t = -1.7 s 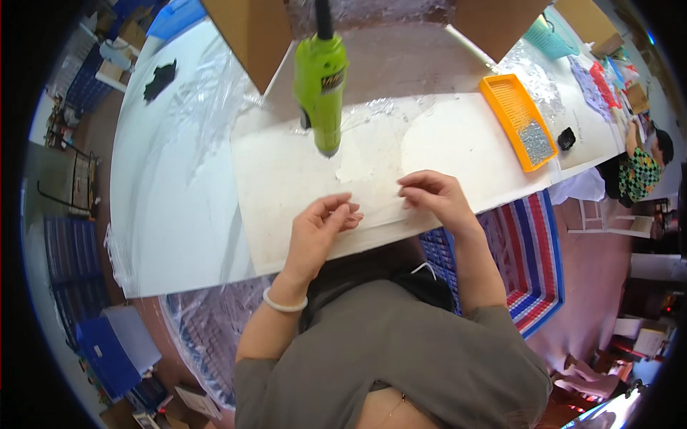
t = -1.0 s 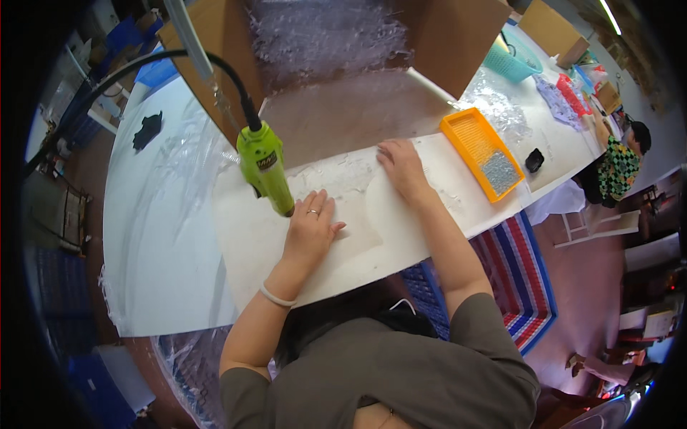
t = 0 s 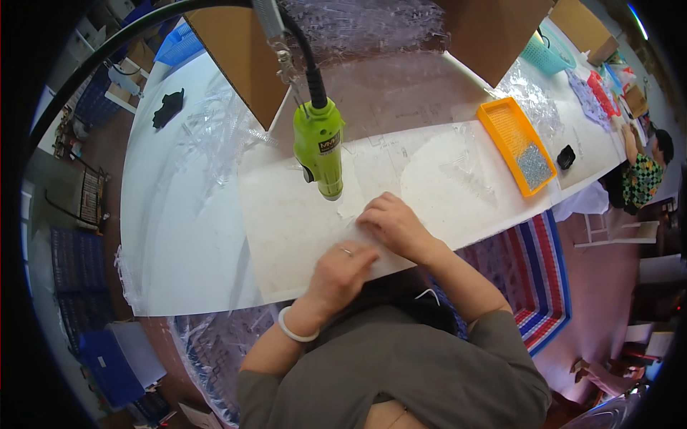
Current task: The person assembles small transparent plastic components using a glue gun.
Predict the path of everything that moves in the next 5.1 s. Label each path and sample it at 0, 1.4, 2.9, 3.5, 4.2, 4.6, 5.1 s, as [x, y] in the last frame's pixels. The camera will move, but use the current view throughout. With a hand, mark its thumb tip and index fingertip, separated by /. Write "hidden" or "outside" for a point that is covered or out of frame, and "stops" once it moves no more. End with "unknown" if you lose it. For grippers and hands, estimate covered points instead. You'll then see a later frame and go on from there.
clear toothed plastic strip: hidden hidden hidden hidden [442, 223] [349, 237] [352, 235]
clear thin plastic bar: hidden [230, 201] [207, 207] stops
left hand: [373, 270]/[379, 260] [223, 232]/[221, 222] [311, 255]/[311, 248] [310, 283]/[303, 261] [317, 270]/[313, 237] [312, 247]/[314, 237] [319, 244]/[320, 235]
right hand: [369, 221]/[369, 215] [394, 227]/[389, 217] [383, 233]/[382, 228] [463, 178]/[471, 168] [453, 206]/[444, 198] [385, 218]/[386, 215] [384, 218]/[388, 215]

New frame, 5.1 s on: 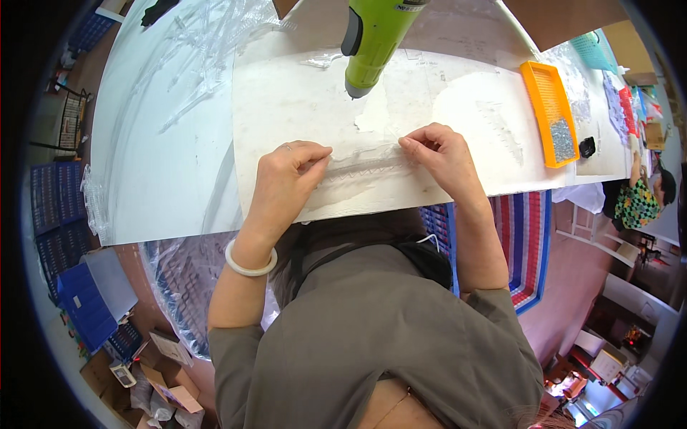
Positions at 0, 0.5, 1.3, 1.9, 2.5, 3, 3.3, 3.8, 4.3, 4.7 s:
clear toothed plastic strip: [365, 168] [365, 168] [374, 182] [361, 186] [200, 163] [168, 176] stops
clear toothed plastic strip: [365, 156] [363, 156] [374, 177] [362, 179] [206, 161] hidden hidden hidden hidden hidden
left hand: [324, 161]/[326, 150] [322, 168]/[325, 155] [352, 189]/[352, 171] [330, 197]/[328, 174] [200, 179]/[195, 168] [182, 152]/[164, 142] [316, 80]/[320, 63] [362, 183]/[376, 167] [350, 184]/[358, 170] [345, 184]/[351, 170]
right hand: [404, 144]/[407, 142] [401, 145]/[405, 144] [401, 181]/[398, 165] [398, 186]/[399, 168] [418, 156]/[420, 134] [414, 149]/[413, 135] [404, 149]/[402, 137] [385, 144]/[382, 126] [438, 59]/[442, 45] [393, 51]/[399, 31]

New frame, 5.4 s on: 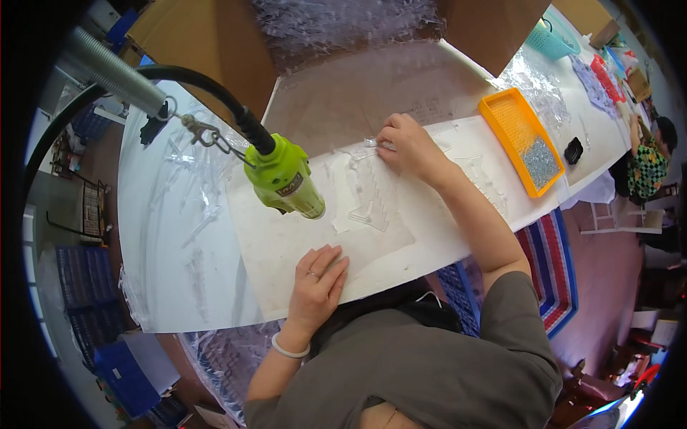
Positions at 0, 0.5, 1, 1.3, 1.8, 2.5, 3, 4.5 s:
left hand: [342, 274]/[345, 261] [345, 272]/[347, 259] [341, 268]/[341, 261] [337, 270]/[340, 261] [337, 269]/[338, 261] [349, 188]/[345, 184] [351, 195]/[344, 194] [230, 223]/[228, 216]
right hand: [383, 148]/[379, 139] [432, 136]/[428, 129] [473, 162]/[475, 152] [348, 156]/[348, 137] [376, 207]/[370, 189] [406, 268]/[412, 244] [388, 272]/[388, 240] [416, 232]/[410, 223]

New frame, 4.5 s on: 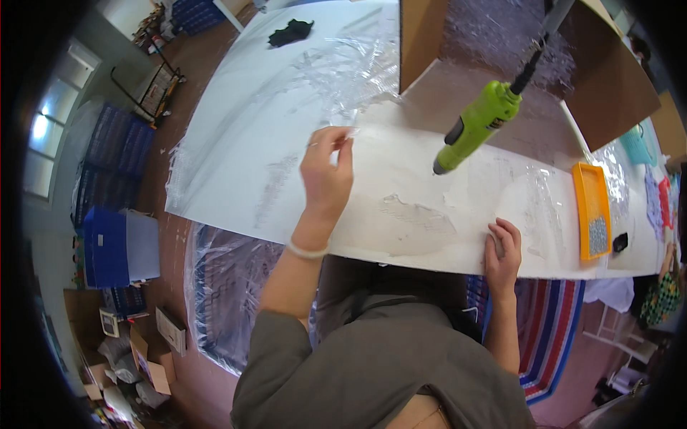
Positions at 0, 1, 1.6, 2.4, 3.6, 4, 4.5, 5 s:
clear toothed plastic strip: [416, 220] [416, 220] [431, 225] stops
clear toothed plastic strip: hidden hidden hidden hidden hidden hidden [540, 244] [433, 275]
clear curved plastic handle: [416, 206] [434, 215] stops
left hand: [349, 144]/[354, 136] [388, 233]/[392, 224] [385, 226]/[389, 218] [393, 223]/[397, 217] [386, 236]/[392, 219] [416, 271]/[426, 264] [426, 273]/[434, 258] [405, 263]/[411, 262]
right hand: [492, 238]/[492, 227] [475, 232]/[478, 221] [465, 232]/[468, 220] [466, 233]/[467, 226] [546, 246]/[554, 234] [492, 249]/[497, 236] [570, 254]/[573, 242] [478, 258]/[465, 252]

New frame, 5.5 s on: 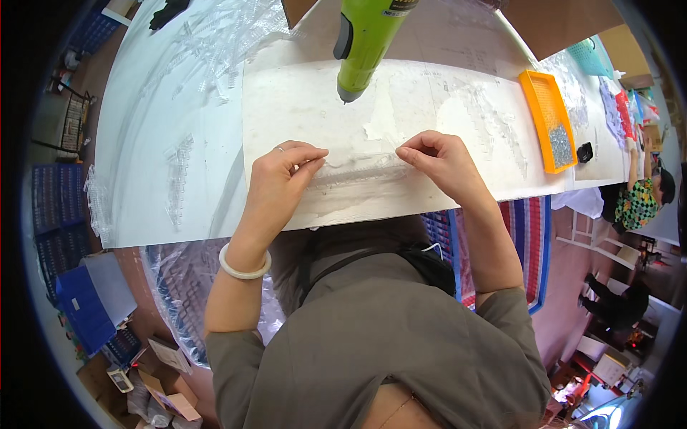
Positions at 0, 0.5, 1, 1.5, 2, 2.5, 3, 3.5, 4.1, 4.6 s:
clear toothed plastic strip: [360, 175] [360, 175] [360, 175] [360, 175] [360, 175] [360, 175] [365, 181] [369, 191] [363, 205] [359, 212]
clear toothed plastic strip: [361, 164] [362, 162] [359, 165] [373, 161] [376, 162] [374, 161] [364, 178] [369, 187] [365, 201] [360, 209]
left hand: [318, 164]/[323, 156] [320, 168]/[325, 158] [320, 171]/[325, 157] [349, 163]/[352, 150] [353, 165]/[351, 157] [351, 167]/[346, 153] [337, 197]/[332, 172] [339, 205]/[338, 185] [344, 216]/[338, 194] [342, 223]/[337, 205]
right hand: [400, 151]/[401, 153] [399, 151]/[401, 151] [396, 151]/[399, 152] [398, 153]/[401, 154] [396, 153]/[400, 154] [393, 153]/[398, 153] [406, 182]/[415, 172] [410, 190]/[411, 172] [389, 206]/[392, 187] [388, 214]/[390, 195]

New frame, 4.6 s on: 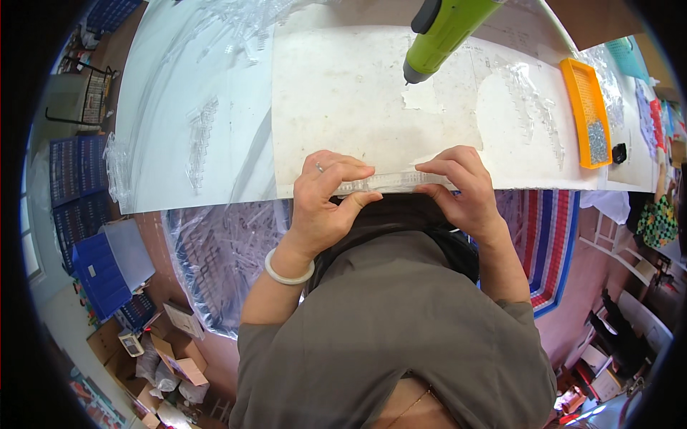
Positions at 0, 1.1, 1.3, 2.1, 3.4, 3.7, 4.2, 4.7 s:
clear toothed plastic strip: [392, 182] [397, 187] [395, 188] [391, 183] [427, 176] [419, 178] [400, 179] [391, 170]
clear toothed plastic strip: [392, 180] [410, 202] [409, 204] [394, 190] [414, 180] [412, 180] [415, 192] [408, 184]
left hand: [372, 194]/[368, 174] [346, 178]/[368, 164] [347, 183]/[367, 166] [370, 202]/[364, 181] [383, 193]/[389, 172] [394, 191]/[405, 173] [345, 173]/[358, 167] [333, 163]/[343, 156]
right hand: [420, 188]/[424, 168] [428, 193]/[428, 189] [429, 199]/[428, 194] [421, 197]/[423, 174] [439, 186]/[443, 164] [427, 188]/[427, 168] [435, 180]/[437, 177] [435, 176]/[436, 172]

